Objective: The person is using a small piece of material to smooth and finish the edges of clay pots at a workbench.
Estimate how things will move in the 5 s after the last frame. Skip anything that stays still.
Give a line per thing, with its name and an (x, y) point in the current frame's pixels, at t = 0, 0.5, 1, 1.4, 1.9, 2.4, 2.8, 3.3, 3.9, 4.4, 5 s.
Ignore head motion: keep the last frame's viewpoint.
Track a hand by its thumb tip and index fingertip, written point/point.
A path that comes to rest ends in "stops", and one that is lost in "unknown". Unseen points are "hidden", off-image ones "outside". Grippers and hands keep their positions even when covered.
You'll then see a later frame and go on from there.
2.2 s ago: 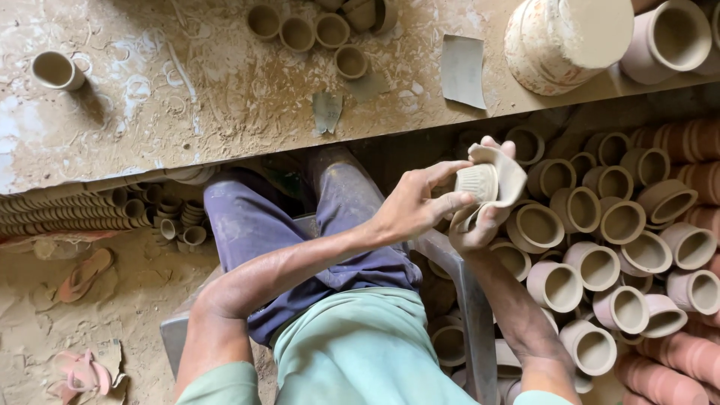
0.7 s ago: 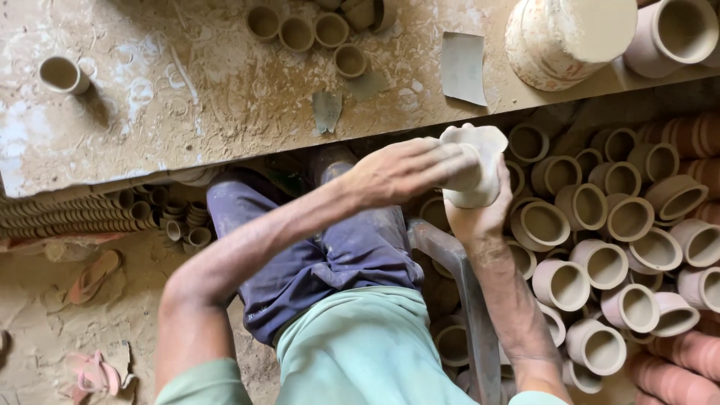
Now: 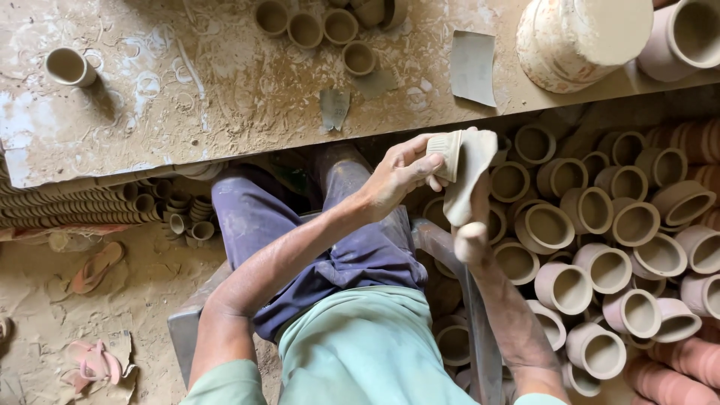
small ribbed clay cup: (446, 155) (427, 156) (441, 164) (430, 168) (429, 167) (446, 127) (456, 141) (406, 162) (392, 169) (384, 182) (368, 178)
pale octagonal sanding pad: (470, 174) (486, 165) (470, 172) (472, 172) (455, 154) (471, 159) (479, 138) (484, 165) (465, 163) (452, 133) (465, 94)
left hand: (441, 162)/(455, 142) (410, 128)/(440, 160) (416, 139)/(446, 163) (414, 143)/(444, 150) (419, 132)/(444, 154) (463, 138)/(449, 107) (467, 138)/(458, 117) (400, 137)/(420, 167) (381, 147)/(402, 168) (372, 157)/(391, 179) (354, 154)/(378, 171)
right hand: (498, 218)/(474, 139) (495, 196)/(498, 159) (456, 209)/(463, 159) (468, 204)/(483, 152) (435, 205)/(454, 140) (512, 143)/(470, 115) (487, 156)/(470, 133) (504, 184)/(491, 155) (489, 175)/(479, 196) (448, 145)/(457, 108) (483, 85)/(504, 80)

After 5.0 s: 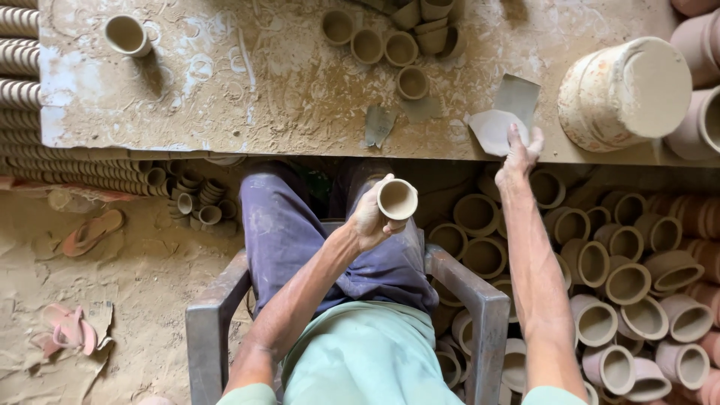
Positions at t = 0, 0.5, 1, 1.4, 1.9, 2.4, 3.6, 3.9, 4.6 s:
small ribbed clay cup: (396, 199) (396, 205) (384, 208) (375, 207) (392, 189) (399, 191) (406, 191) (411, 193) (424, 193)
small grey-green sandpaper scrap: (378, 126) (378, 126) (377, 127) (402, 109) (400, 206) (409, 207) (412, 211) (417, 228) (433, 228)
left hand: (387, 173)/(408, 195) (386, 179)/(406, 202) (375, 181)/(397, 202) (365, 180)/(387, 201) (380, 161)/(401, 182) (392, 160)/(414, 183) (405, 168)/(417, 176) (404, 159)/(421, 177) (423, 172)/(437, 176)
right hand: (514, 127)/(534, 125) (462, 129)/(476, 107) (372, 150)/(388, 113) (416, 116)/(409, 105) (425, 214)/(411, 196) (412, 216)/(403, 199) (409, 218)/(407, 227) (411, 223)/(400, 213) (422, 214)/(425, 204)

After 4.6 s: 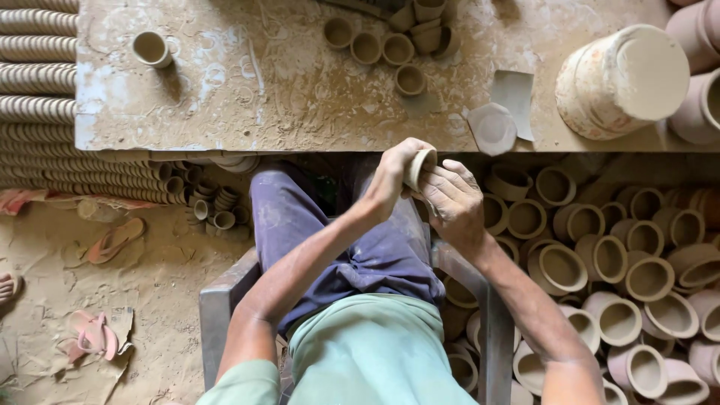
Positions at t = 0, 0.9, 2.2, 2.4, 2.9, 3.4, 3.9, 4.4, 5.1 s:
small ribbed clay cup: (419, 169) (429, 173) (435, 166) (441, 161) (437, 149) (438, 156) (429, 149) (425, 151) (421, 145)
small grey-green sandpaper scrap: (425, 194) (431, 204) (435, 185) (441, 190) (442, 177) (439, 179) (429, 181) (428, 169) (416, 182)
left hand: (417, 148)/(431, 153) (423, 143)/(438, 162) (440, 147)/(447, 155) (445, 148)/(449, 153) (448, 135)/(448, 146) (445, 147)/(450, 146) (431, 123)/(436, 134) (427, 120)/(439, 139) (422, 121)/(429, 133)
right hand: (417, 187)/(420, 177) (422, 195)/(420, 186) (429, 193)/(427, 182) (435, 194)/(428, 180) (436, 182)/(433, 174) (451, 186)/(441, 173) (431, 188)/(427, 174) (418, 177)/(420, 161) (403, 183)/(405, 170)

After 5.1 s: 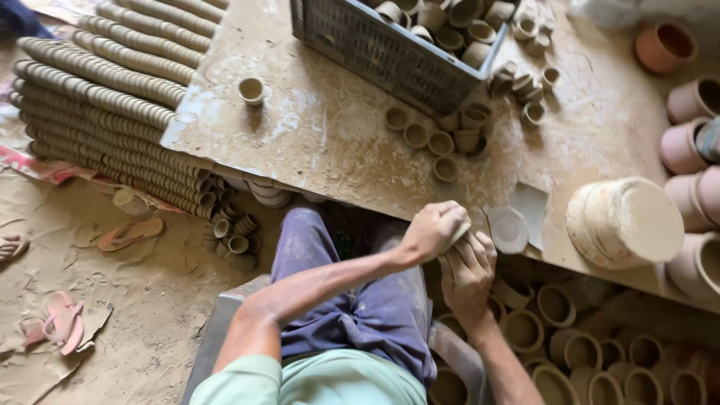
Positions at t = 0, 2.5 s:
small ribbed clay cup: (456, 230) (424, 213)
small grey-green sandpaper scrap: (448, 256) (452, 233)
left hand: (461, 211)/(463, 222) (432, 212)/(434, 204)

